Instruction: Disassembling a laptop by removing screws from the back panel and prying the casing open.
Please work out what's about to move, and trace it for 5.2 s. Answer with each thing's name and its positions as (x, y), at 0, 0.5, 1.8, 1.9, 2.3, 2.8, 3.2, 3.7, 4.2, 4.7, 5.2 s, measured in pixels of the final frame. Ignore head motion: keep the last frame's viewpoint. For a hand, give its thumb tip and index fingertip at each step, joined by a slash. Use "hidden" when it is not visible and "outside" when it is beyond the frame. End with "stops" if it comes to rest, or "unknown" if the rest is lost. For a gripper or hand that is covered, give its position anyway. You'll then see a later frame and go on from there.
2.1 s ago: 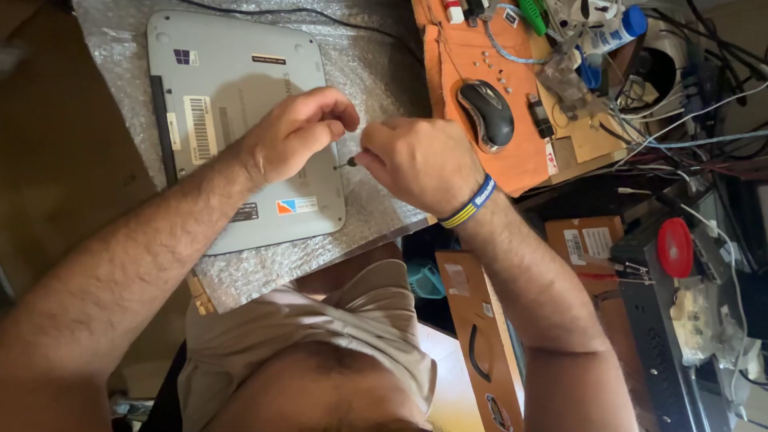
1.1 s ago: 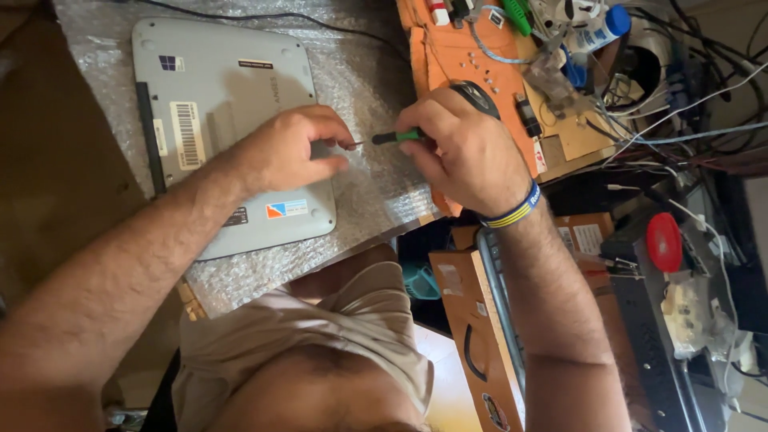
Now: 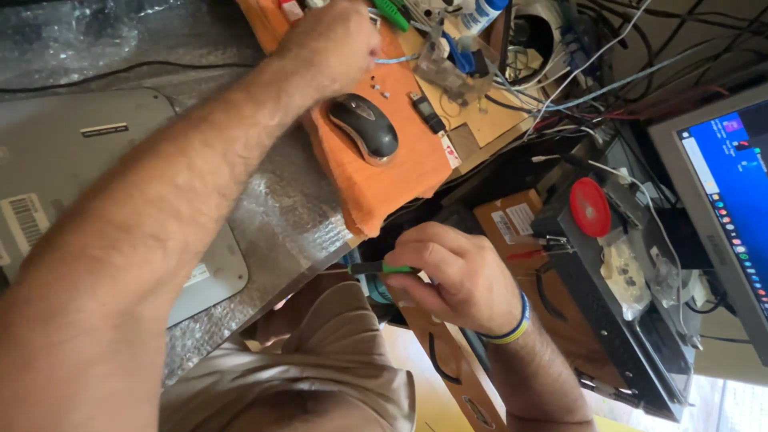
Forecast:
green and black precision screwdriver: (396, 268) (367, 193) (186, 112) (186, 113) (188, 117) (191, 122) (186, 123) (188, 131) (166, 135) (195, 114) (188, 121)
left hand: (370, 59)/(365, 59) (264, 71)/(262, 81) (186, 137)/(192, 128) (181, 136)/(193, 125) (187, 135)/(178, 148) (181, 139)/(204, 120) (194, 137)/(189, 129) (208, 143)/(182, 134) (203, 139)/(171, 134) (156, 127)/(174, 108) (133, 116)/(163, 115)
right hand: (389, 277)/(390, 258) (357, 197)/(367, 187) (184, 120)/(189, 103) (163, 114)/(204, 99) (181, 117)/(213, 98) (161, 101)/(217, 96) (161, 115)/(205, 99) (156, 116)/(210, 111) (156, 126)/(212, 96) (163, 134)/(189, 93) (195, 124)/(177, 111)

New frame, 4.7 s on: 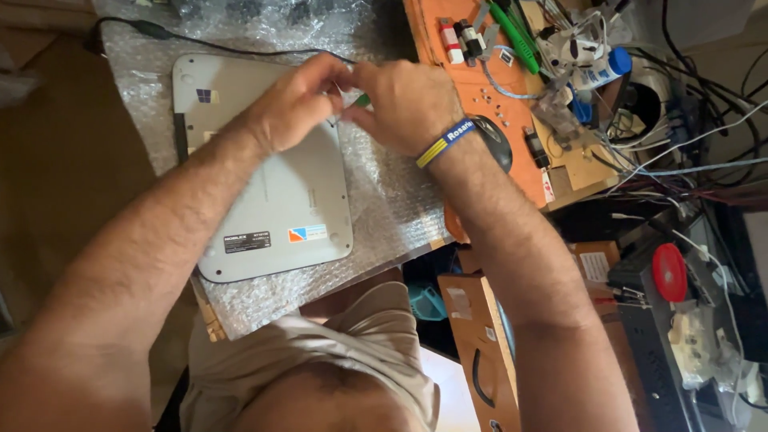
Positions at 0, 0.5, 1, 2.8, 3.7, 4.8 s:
green and black precision screwdriver: (361, 101) (360, 105) (382, 97) (504, 302) (249, 269) (193, 294)
left hand: (337, 104)/(351, 92) (325, 91)/(344, 95) (336, 113)/(349, 102) (434, 115)/(430, 119) (202, 281)/(217, 282) (243, 279)/(235, 285)
right hand: (334, 110)/(361, 83) (364, 109)/(357, 95) (390, 104)/(378, 86) (505, 314)/(514, 300) (246, 277)/(245, 261) (218, 279)/(235, 283)

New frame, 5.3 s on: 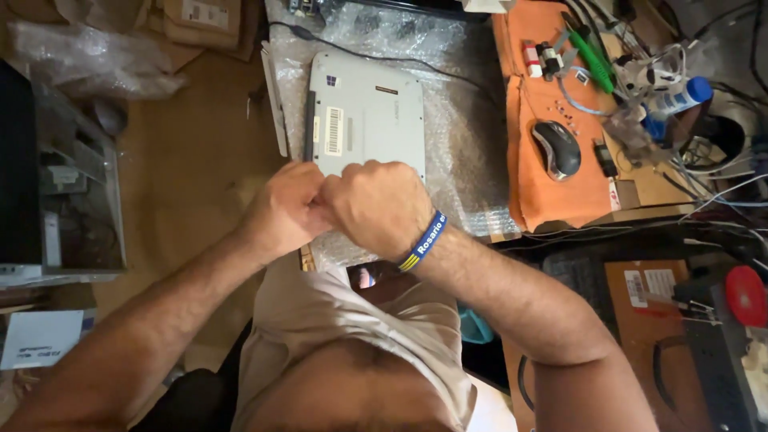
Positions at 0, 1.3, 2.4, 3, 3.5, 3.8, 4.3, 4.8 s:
green and black precision screwdriver: hidden (310, 211) (336, 207) (384, 194) (494, 247) (522, 251) (512, 248) (479, 251)
left hand: (345, 208)/(324, 208) (349, 231)/(350, 219) (319, 235)/(324, 203) (339, 197)/(337, 190) (554, 104)/(551, 104) (573, 115)/(569, 113) (540, 84)/(543, 79) (333, 101)/(332, 77)
right hand: (336, 199)/(349, 205) (319, 214)/(341, 205) (349, 203)/(339, 194) (396, 202)/(391, 185) (494, 250)/(487, 243) (522, 255)/(517, 247) (505, 253)/(514, 247) (486, 221)/(462, 240)

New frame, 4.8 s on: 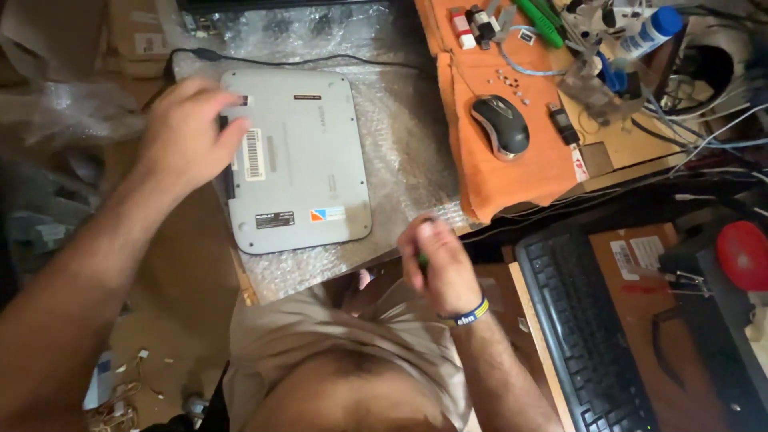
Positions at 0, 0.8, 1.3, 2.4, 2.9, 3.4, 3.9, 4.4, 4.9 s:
silver laptop: (295, 160) (295, 161) (293, 162) (316, 179) (314, 163) (313, 152) (306, 153) stops
green and black precision screwdriver: (421, 258) (372, 271) (374, 274) (341, 72) (367, 80) (387, 105) (388, 166) (382, 174) (383, 174)
left hand: (244, 121)/(238, 96) (313, 85)/(280, 74) (319, 76)/(263, 36) (261, 238)/(296, 251) (249, 190)/(265, 218) (236, 133)/(211, 145) (342, 178)/(354, 172) (362, 181)/(371, 174) (378, 191)/(381, 180)
right hand: (421, 225)/(403, 247) (358, 249)/(348, 253) (357, 259)/(363, 263) (305, 104)/(350, 72) (328, 89)/(381, 74) (357, 110)/(408, 113) (379, 167)/(385, 150) (369, 174)/(376, 162) (364, 183)/(377, 165)

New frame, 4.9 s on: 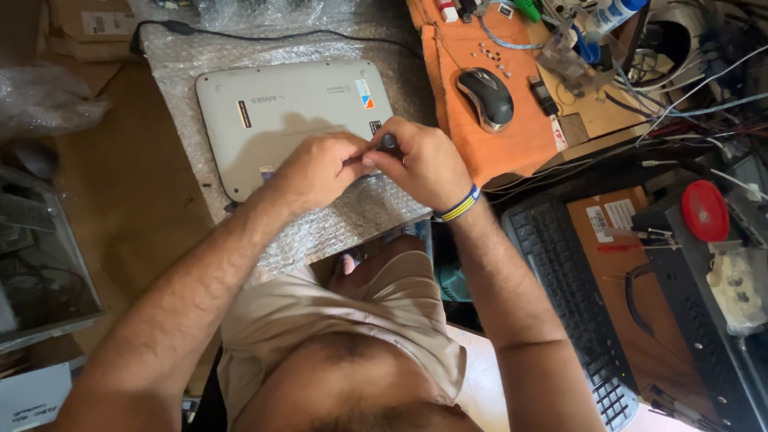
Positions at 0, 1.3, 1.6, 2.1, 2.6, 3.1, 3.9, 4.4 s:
green and black precision screwdriver: (380, 148) hidden (368, 161) hidden hidden hidden (370, 156) (374, 163)
left hand: (374, 167)/(376, 156) (373, 163)/(354, 160) (369, 166)/(366, 158) (370, 159)/(355, 159) (379, 166)/(365, 151) (383, 170)/(378, 160) (382, 162)/(376, 160) (357, 183)/(364, 156)
right hand: (362, 158)/(373, 139) (369, 149)/(392, 155) (370, 163)/(366, 145) (353, 151)/(379, 142) (365, 146)/(376, 153) (361, 165)/(378, 146) (359, 166)/(371, 140) (376, 158)/(373, 163)

